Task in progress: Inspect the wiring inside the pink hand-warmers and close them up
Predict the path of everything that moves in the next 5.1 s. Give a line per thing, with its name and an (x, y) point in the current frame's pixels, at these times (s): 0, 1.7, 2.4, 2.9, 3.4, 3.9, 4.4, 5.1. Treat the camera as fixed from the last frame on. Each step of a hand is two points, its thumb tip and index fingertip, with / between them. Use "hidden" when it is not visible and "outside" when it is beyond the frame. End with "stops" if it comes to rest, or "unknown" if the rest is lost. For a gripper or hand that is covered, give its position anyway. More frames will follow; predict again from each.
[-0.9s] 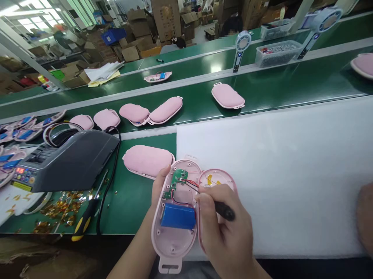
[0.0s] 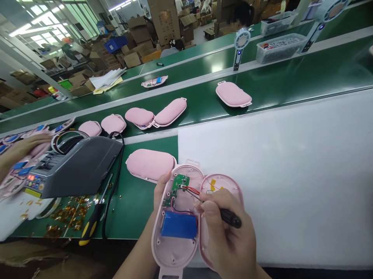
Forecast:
pink hand-warmer: (192, 217) hidden (194, 218) (193, 219) (201, 220) (200, 225) (198, 223) (187, 226)
small black screwdriver: (221, 212) (212, 221) (219, 211) (216, 219) (241, 199) (257, 185) stops
right hand: (210, 206)/(202, 212) (205, 216)/(202, 226) (208, 206)/(202, 217) (204, 210)/(201, 223) unknown

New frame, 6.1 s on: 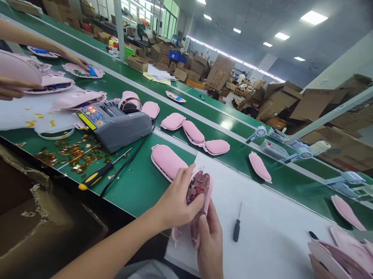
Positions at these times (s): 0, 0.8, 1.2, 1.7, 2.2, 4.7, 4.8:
pink hand-warmer: (197, 203) (194, 203) (191, 204) (193, 203) (189, 186) (188, 208) (194, 210)
left hand: (198, 192)/(198, 167) (191, 186)/(195, 171) (193, 187)/(198, 170) (202, 208)/(198, 177) (194, 210)/(199, 172) (210, 187)/(206, 196) (201, 194)/(202, 194)
right hand: (202, 211)/(203, 192) (200, 208)/(201, 191) (197, 208)/(199, 193) (203, 207)/(193, 195) unknown

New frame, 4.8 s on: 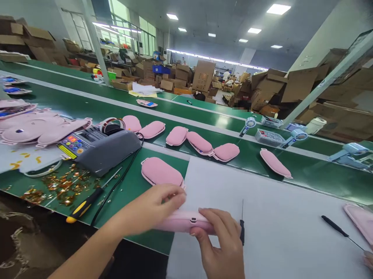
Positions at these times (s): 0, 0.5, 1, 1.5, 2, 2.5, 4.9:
pink hand-warmer: (185, 222) (194, 219) (196, 217) (216, 176) (222, 137) (237, 148) (237, 148)
pink hand-warmer: (199, 143) (199, 143) (199, 143) (199, 143) (207, 140) (191, 129) (199, 223)
left hand: (188, 203)/(191, 202) (186, 211)/(193, 207) (190, 216)/(191, 204) (182, 147)/(182, 147) (210, 134)/(206, 134) (198, 126)/(193, 120) unknown
right hand: (195, 227)/(200, 212) (205, 219)/(204, 212) (205, 219)/(203, 209) (228, 181)/(228, 178) (225, 134)/(227, 136) (208, 131)/(209, 131) (234, 228)/(233, 227)

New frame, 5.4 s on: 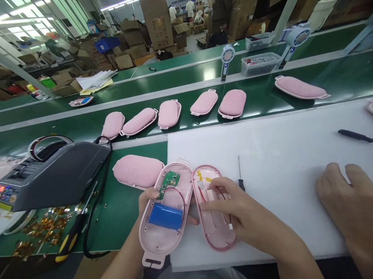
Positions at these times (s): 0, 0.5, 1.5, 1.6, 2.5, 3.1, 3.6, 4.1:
pink hand-warmer: (189, 209) (187, 216) (176, 235) (176, 236) (183, 234) (175, 235) (178, 232) (179, 233)
left hand: (164, 194)/(200, 191) (160, 198)/(190, 193) (161, 226)/(180, 181) (163, 231)/(178, 177) (168, 235)/(178, 176) (164, 215)/(178, 177) (167, 225)/(176, 177) (175, 230)/(177, 178)

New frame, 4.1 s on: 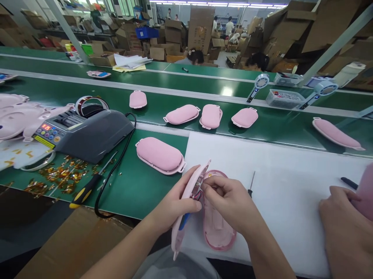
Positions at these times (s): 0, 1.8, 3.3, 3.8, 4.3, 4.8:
pink hand-warmer: (203, 211) (196, 207) (196, 207) (196, 203) (185, 198) (184, 197)
small black screwdriver: (250, 191) (251, 210) (258, 199) (250, 195) stops
left hand: (200, 208)/(202, 168) (184, 194)/(189, 171) (183, 194)/(188, 176) (186, 190)/(181, 171) (166, 180)/(177, 154) (169, 181)/(184, 167)
right hand: (206, 190)/(202, 197) (270, 212)/(251, 204) (246, 202)/(244, 197) (216, 212)/(215, 201) (201, 206)/(204, 191) (204, 196)/(202, 185)

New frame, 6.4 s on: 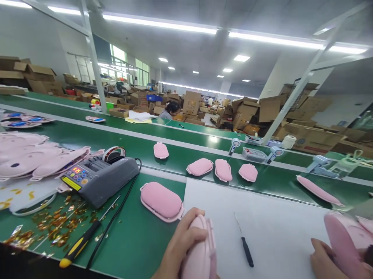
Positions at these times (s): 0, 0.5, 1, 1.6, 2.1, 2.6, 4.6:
pink hand-warmer: (199, 252) (197, 252) (193, 251) (187, 239) (184, 235) (184, 237) (189, 159)
pink hand-warmer: (200, 167) (200, 167) (200, 167) (200, 167) (200, 167) (200, 167) (209, 175)

